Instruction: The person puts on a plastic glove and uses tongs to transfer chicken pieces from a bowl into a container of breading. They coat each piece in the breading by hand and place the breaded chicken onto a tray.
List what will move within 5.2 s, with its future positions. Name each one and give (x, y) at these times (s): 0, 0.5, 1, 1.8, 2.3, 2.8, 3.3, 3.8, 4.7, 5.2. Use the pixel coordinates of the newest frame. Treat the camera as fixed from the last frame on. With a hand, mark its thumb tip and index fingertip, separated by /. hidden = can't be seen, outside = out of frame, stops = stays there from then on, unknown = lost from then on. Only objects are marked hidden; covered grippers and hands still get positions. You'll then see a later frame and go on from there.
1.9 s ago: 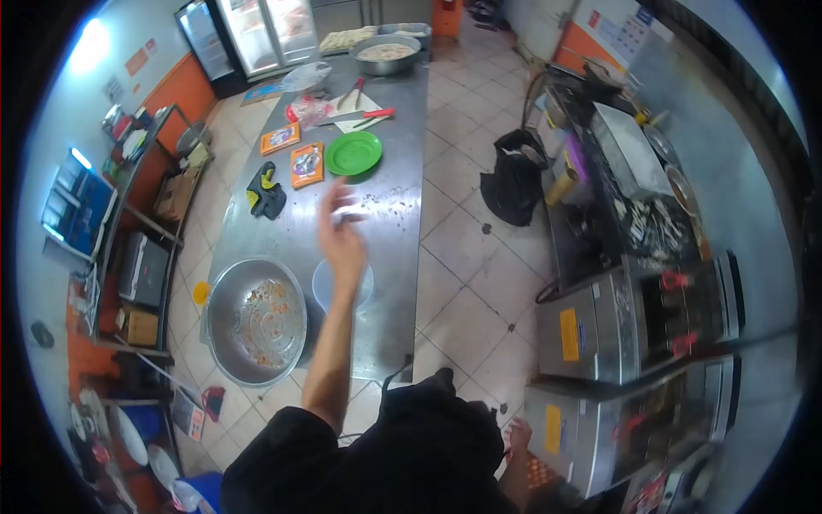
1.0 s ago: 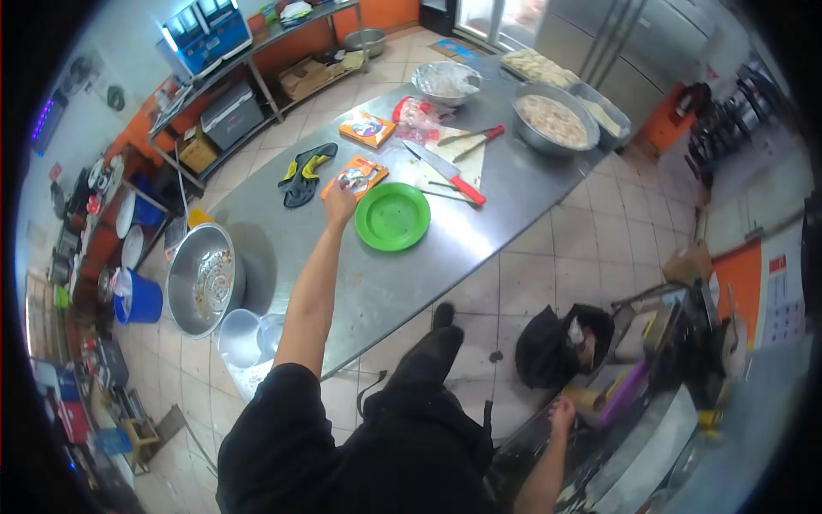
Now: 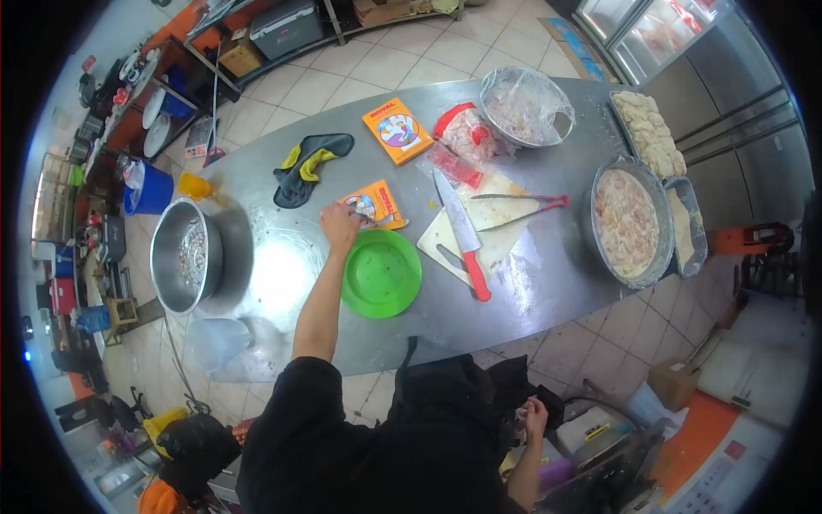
orange glove box: (372, 208) (371, 202) (350, 198) stops
clear plastic glove: hidden (362, 214) (343, 198) (385, 212) (571, 334) (653, 344) (685, 338) (716, 346) (697, 319) (734, 369)
left hand: (363, 215)/(353, 206) (349, 201)/(345, 201) (330, 195)/(325, 188) (353, 168)/(370, 190) (577, 290)/(580, 295) (638, 316)/(637, 317) (672, 340)/(664, 344) (706, 347)/(701, 343) (688, 317)/(684, 312) (719, 401)/(732, 383)
right hand: (530, 399)/(528, 395) (527, 401)/(526, 399) (526, 399)/(524, 397) (545, 359)/(541, 362) (604, 319)/(604, 313) (676, 328)/(679, 331) (688, 352)/(694, 344) (719, 348)/(722, 346) (706, 329)/(705, 326) (732, 382)/(740, 375)

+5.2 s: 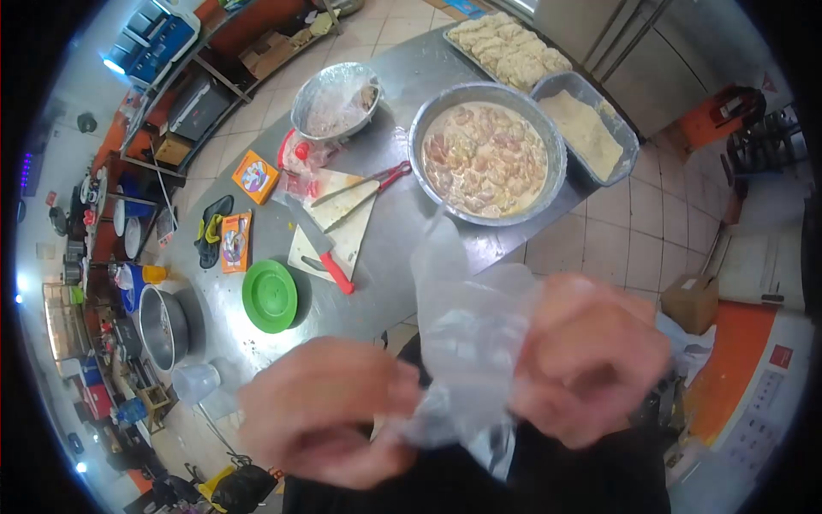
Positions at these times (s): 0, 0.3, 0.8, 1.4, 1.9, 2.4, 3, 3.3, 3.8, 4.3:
clear plastic glove: (465, 341) (444, 321) (426, 232) (357, 224) (436, 229) (519, 127) (531, 109) (479, 137) (403, 176) (391, 183)
left hand: (414, 414)/(394, 380) (362, 405)/(336, 410) (345, 384)/(332, 365) (350, 249)/(334, 234) (420, 237)/(412, 227) (532, 164)/(529, 146) (555, 155)/(553, 150) (520, 178)/(520, 174) (440, 215)/(442, 217) (422, 232)/(422, 232)
right hand: (479, 374)/(516, 355) (492, 444)/(551, 401) (413, 291)/(425, 287) (376, 278)/(372, 274) (435, 269)/(429, 253) (550, 126)/(525, 119) (545, 74)/(485, 82) (483, 94)/(429, 117) (376, 153)/(363, 154) (367, 140)/(350, 149)

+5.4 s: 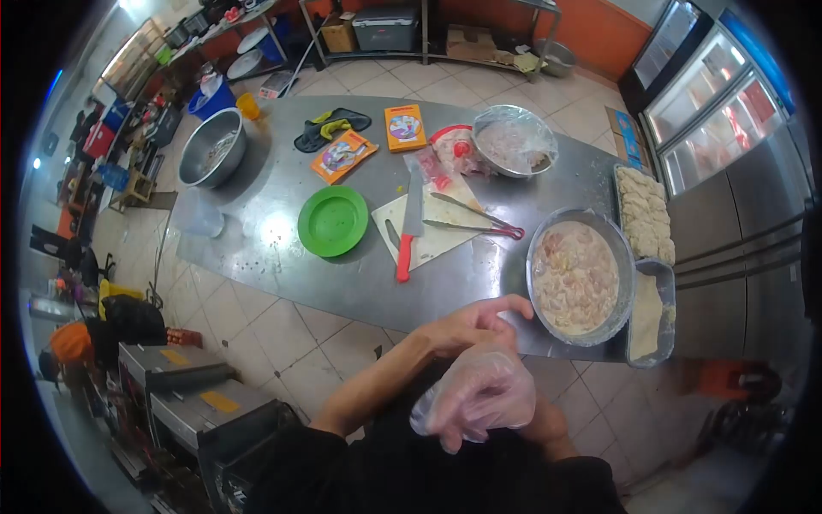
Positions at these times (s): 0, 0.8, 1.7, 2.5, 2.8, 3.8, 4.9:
clear plastic glove: (478, 392) (499, 216) (648, 289) (666, 324) (638, 318) (718, 369) (650, 343)
red-handled metal tongs: (477, 220) (466, 208) (612, 273) (629, 293) (604, 292) (698, 331) (603, 297)
chicken piece: hidden hidden hidden (614, 274) (589, 272) (690, 305) (641, 313)
left hand: (508, 338)/(532, 315) (406, 353)/(404, 345) (533, 381)/(526, 373) (503, 386)/(494, 379) (506, 373)/(498, 366) (535, 325)/(535, 321) (627, 327)/(619, 325)
right hand: (473, 411)/(419, 412) (486, 209)/(484, 206) (631, 280)/(630, 275) (653, 311)/(655, 300) (625, 304)/(623, 292) (707, 351)/(708, 341) (646, 329)/(636, 332)

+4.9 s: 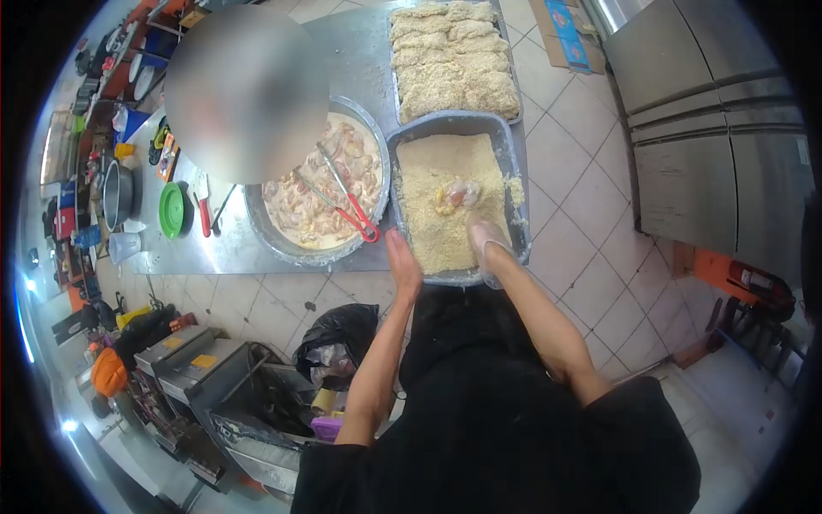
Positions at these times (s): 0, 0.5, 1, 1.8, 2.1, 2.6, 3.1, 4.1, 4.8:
clear plastic glove: (487, 240) (471, 245) (494, 195) (470, 170) (490, 163) (494, 234) (451, 177) (489, 173) (481, 168)
chicken piece: (457, 197) hidden hidden (448, 159) (458, 150) (456, 169) (440, 177) (462, 178) (450, 170)
right hand: (462, 221)/(462, 224) (454, 238)/(457, 235) (466, 170)/(469, 173) (436, 150)/(461, 149) (453, 160)/(459, 142) (478, 198)/(477, 207) (414, 166)/(429, 155) (459, 147)/(467, 159) (443, 170)/(453, 153)

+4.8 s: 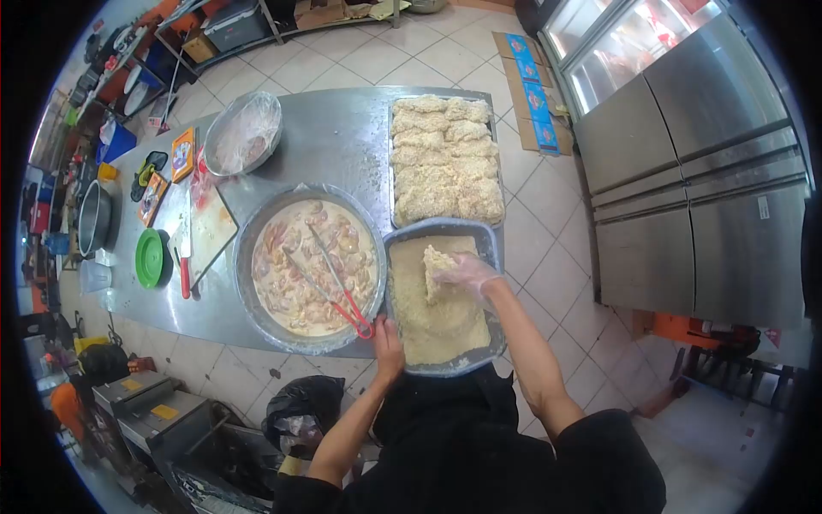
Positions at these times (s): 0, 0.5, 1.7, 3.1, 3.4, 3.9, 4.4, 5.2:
clear plastic glove: (467, 272) (440, 154) (386, 269) (414, 219) (421, 224) (390, 284) (406, 285) (411, 266)
red-handled metal tongs: (331, 285) (331, 285) (335, 257) (355, 224) (355, 218) (347, 255) (360, 256) (366, 244)
chicken piece: (437, 270) (414, 173) hidden hidden hidden hidden hidden hidden
chicken piece: hidden hidden hidden (297, 239) (291, 227) (299, 258) (317, 252) (320, 243)
right hand: (434, 274)/(441, 256) (418, 175)/(410, 158) (356, 262)/(359, 260) (372, 234)/(364, 219) (378, 233)/(375, 227) (351, 286)/(353, 263) (362, 278)/(369, 266) (372, 265)/(378, 262)

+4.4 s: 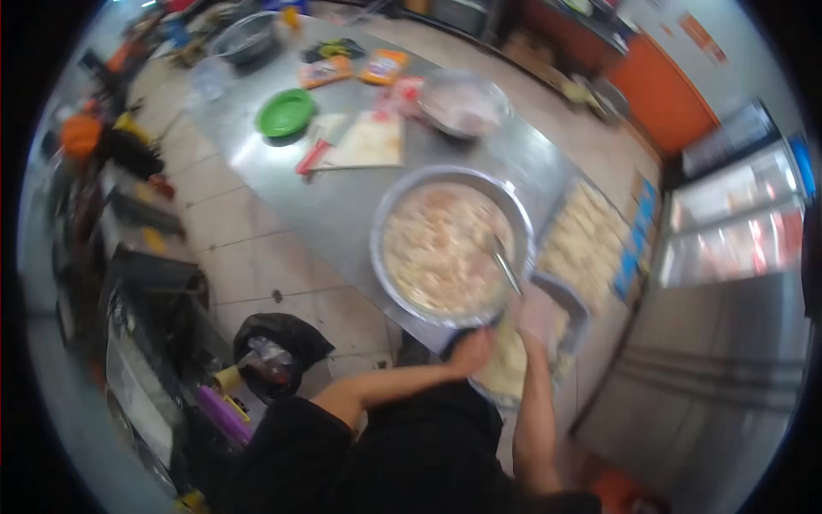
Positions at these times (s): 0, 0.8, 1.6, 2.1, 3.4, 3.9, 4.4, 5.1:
clear plastic glove: (541, 316) (554, 305) (562, 316) (531, 315) (573, 350) (559, 421) (541, 357) (550, 373)
red-handled metal tongs: (509, 271) (519, 266) (527, 272) (492, 268) (542, 302) (535, 364) (479, 303) (479, 303)
chicken piece: (492, 243) (499, 239) (506, 242) (471, 240) (518, 261) (537, 328) hidden hidden
right hand: (515, 288)/(519, 283) (529, 285)/(528, 286) (539, 291)/(543, 281) (505, 287)/(512, 284) (552, 329)/(548, 323) (542, 399)/(558, 380) (530, 329)/(532, 333) (550, 348)/(543, 354)

